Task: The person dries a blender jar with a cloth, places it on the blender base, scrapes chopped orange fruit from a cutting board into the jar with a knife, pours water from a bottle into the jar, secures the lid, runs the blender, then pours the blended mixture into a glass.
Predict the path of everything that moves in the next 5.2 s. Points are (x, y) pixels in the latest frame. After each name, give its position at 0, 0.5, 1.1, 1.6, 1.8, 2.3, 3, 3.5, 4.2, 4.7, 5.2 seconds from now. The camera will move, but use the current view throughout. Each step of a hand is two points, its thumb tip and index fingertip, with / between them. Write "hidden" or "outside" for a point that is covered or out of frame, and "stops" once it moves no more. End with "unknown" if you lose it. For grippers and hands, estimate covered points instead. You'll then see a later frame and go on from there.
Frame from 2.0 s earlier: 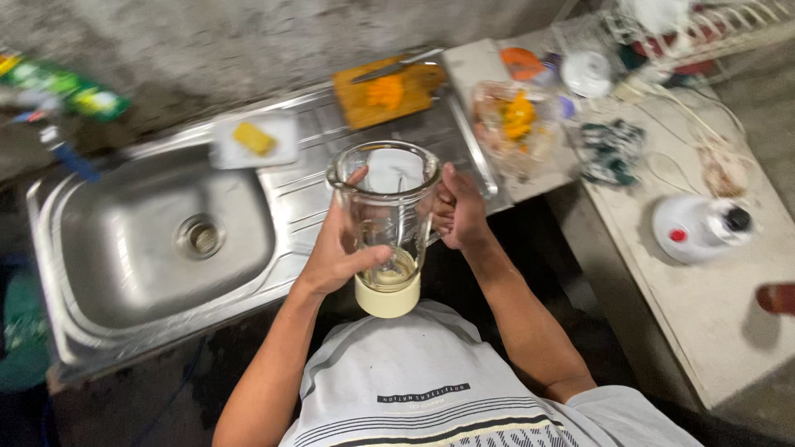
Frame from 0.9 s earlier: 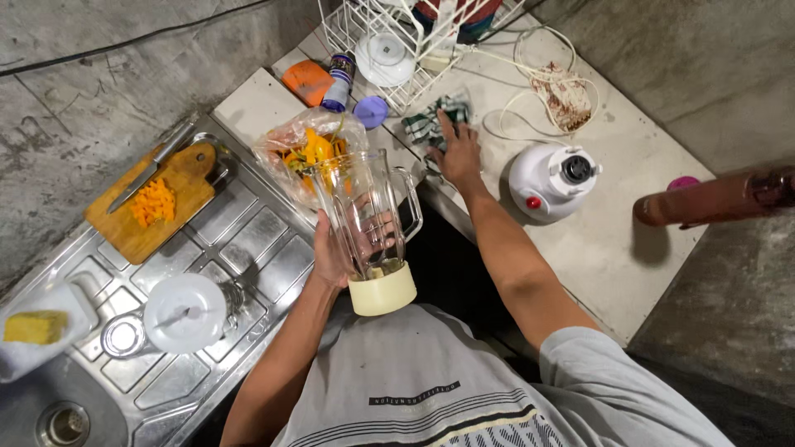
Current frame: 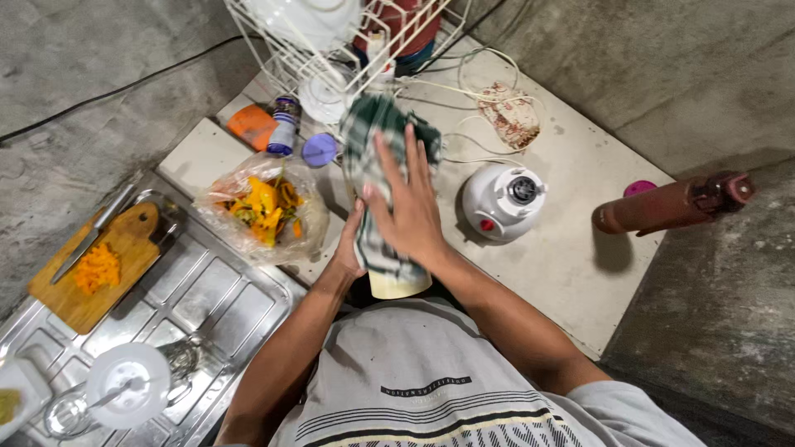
glass blender jar with cream collar: (383, 217) (371, 186) (391, 200) (371, 190) (384, 197) (378, 181) (391, 191) (388, 206) (398, 218) (398, 191) (435, 218)
green and white checked cloth: (385, 168) (407, 197) (398, 160) (410, 185) (405, 155) (425, 197) (436, 179) (409, 191) (409, 175) (443, 216) (482, 206)
left hand: (360, 203)/(386, 193) (350, 186)/(383, 179) (355, 184)/(391, 172) (347, 177)/(372, 160) (348, 176)/(383, 167) (333, 167)/(384, 153) (351, 166)/(380, 167) (366, 176)/(402, 172) (363, 186)/(405, 190) (372, 169)/(397, 174) (416, 175)/(451, 182)
right hand: (373, 192)/(384, 139) (393, 241)/(385, 194) (379, 155)/(388, 101) (388, 215)/(398, 159) (393, 141)/(406, 96) (423, 188)/(423, 151) (440, 134)/(432, 143) (395, 186)/(403, 151) (411, 133)/(423, 98) (429, 227)/(448, 180) (491, 167)/(473, 158)

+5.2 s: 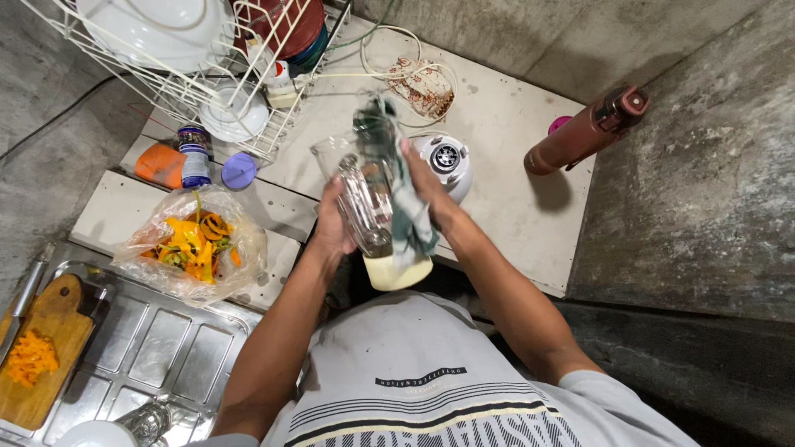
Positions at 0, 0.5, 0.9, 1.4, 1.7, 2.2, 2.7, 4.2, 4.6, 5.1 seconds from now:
glass blender jar with cream collar: (373, 209) (355, 189) (364, 191) (350, 159) (356, 184) (334, 174) (323, 144) (499, 139) (517, 120) (526, 120)
green and white checked cloth: (400, 186) (396, 232) (396, 224) (378, 201) (393, 167) (388, 219) (374, 208) (545, 195) stops
left hand: (338, 173)/(377, 168) (319, 159)/(361, 158) (342, 151)/(292, 133) (310, 165)/(322, 154) (297, 156)/(316, 181) (272, 141)/(278, 148) (257, 130)/(282, 135) (471, 79)/(477, 80) (524, 61)/(517, 68) (434, 141)/(455, 110)
right hand: (405, 142)/(391, 137) (399, 190)/(384, 180) (408, 190)/(372, 186) (404, 157)/(409, 120) (420, 113)/(367, 109) (396, 164)/(358, 166) (361, 223)/(378, 184) (477, 211)/(528, 78) (487, 175)/(551, 69) (475, 166)/(549, 84)

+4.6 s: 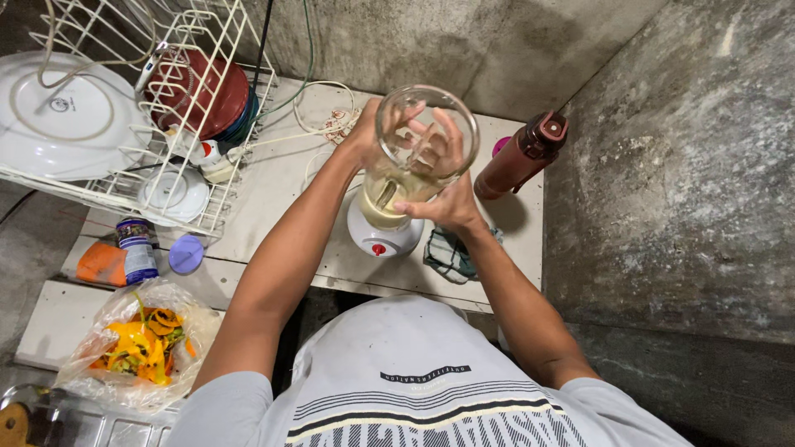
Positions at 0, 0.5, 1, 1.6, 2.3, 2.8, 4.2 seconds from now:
glass blender jar with cream collar: (411, 155) (411, 156) (408, 164) (404, 157) (400, 167) (393, 171) (378, 186)
left hand: (422, 105)/(419, 112) (360, 183)/(375, 153) (394, 222)/(379, 177) (393, 220)/(385, 174) (394, 222)/(379, 174) (397, 223)/(367, 174) outside
right hand: (399, 206)/(436, 110) (392, 200)/(443, 122) (375, 204)/(436, 136) (372, 196)/(433, 133) (371, 207)/(424, 136) (366, 208)/(422, 141) outside

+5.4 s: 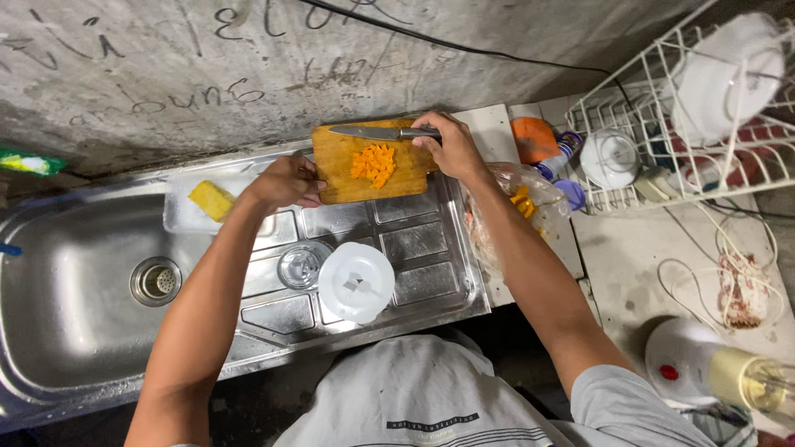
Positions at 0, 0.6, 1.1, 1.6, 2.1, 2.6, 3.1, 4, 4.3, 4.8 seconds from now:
wooden cutting board: (371, 161) (500, 200) (579, 260) (627, 248) outside outside outside outside outside outside
kitchen knife with dark handle: (388, 133) (610, 221) outside outside outside outside outside outside outside outside
pile of chopped orange fruit: (374, 164) (570, 238) (735, 355) outside outside outside outside outside outside outside
left hand: (324, 185)/(321, 180) (493, 207)/(499, 200) (657, 273)/(657, 270) outside/(791, 271) outside outside outside outside outside outside
right hand: (414, 143)/(417, 126) (621, 244)/(637, 230) (782, 385)/outside outside outside outside outside outside outside outside

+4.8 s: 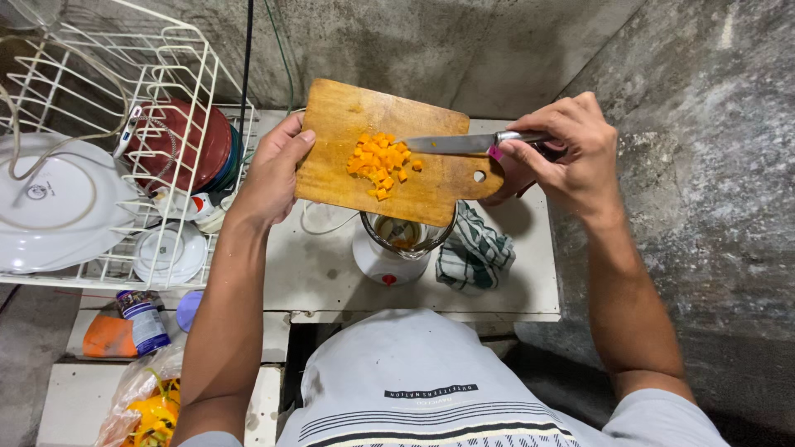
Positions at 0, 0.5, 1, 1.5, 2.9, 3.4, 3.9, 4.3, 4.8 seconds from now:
kitchen knife with dark handle: (482, 142) (481, 164) (486, 185) (491, 152) (481, 136) (468, 153) (475, 169) (505, 150) (484, 180)
pile of chopped orange fruit: (381, 163) (383, 173) (378, 168) (374, 157) (387, 177) (386, 176) (383, 193) (376, 185) (363, 176)
right hand: (504, 145)/(519, 127) (499, 165)/(508, 144) (510, 189)/(521, 163) (519, 157)/(535, 136) (509, 139)/(523, 119) (493, 155)/(504, 132) (500, 171)/(510, 148) (531, 159)/(548, 137) (511, 185)/(524, 164)

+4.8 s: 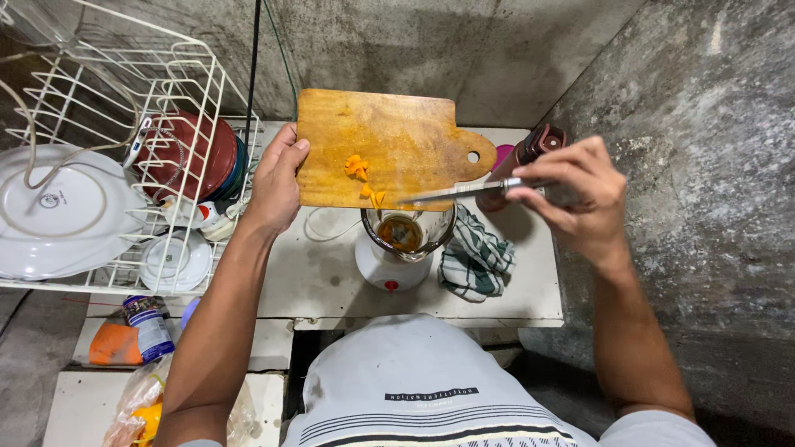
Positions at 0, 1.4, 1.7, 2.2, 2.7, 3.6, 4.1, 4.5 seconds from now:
wooden cutting board: (381, 149) (404, 156) (404, 155) (382, 149) (285, 247) outside outside hidden
kitchen knife with dark handle: (482, 189) (472, 199) (477, 166) (481, 204) (359, 223) outside outside hidden
pile of chopped orange fruit: (366, 183) (397, 234) (394, 235) (394, 235) (394, 235) (394, 235) hidden hidden
left hand: (304, 143)/(320, 131) (330, 141)/(346, 135) (328, 142)/(345, 135) (303, 145)/(320, 131) (183, 277)/(200, 243) outside outside unknown
right hand: (509, 193)/(522, 172) (496, 203)/(507, 176) (506, 173)/(520, 151) (508, 211)/(522, 190) (403, 216)/(403, 194) outside outside unknown

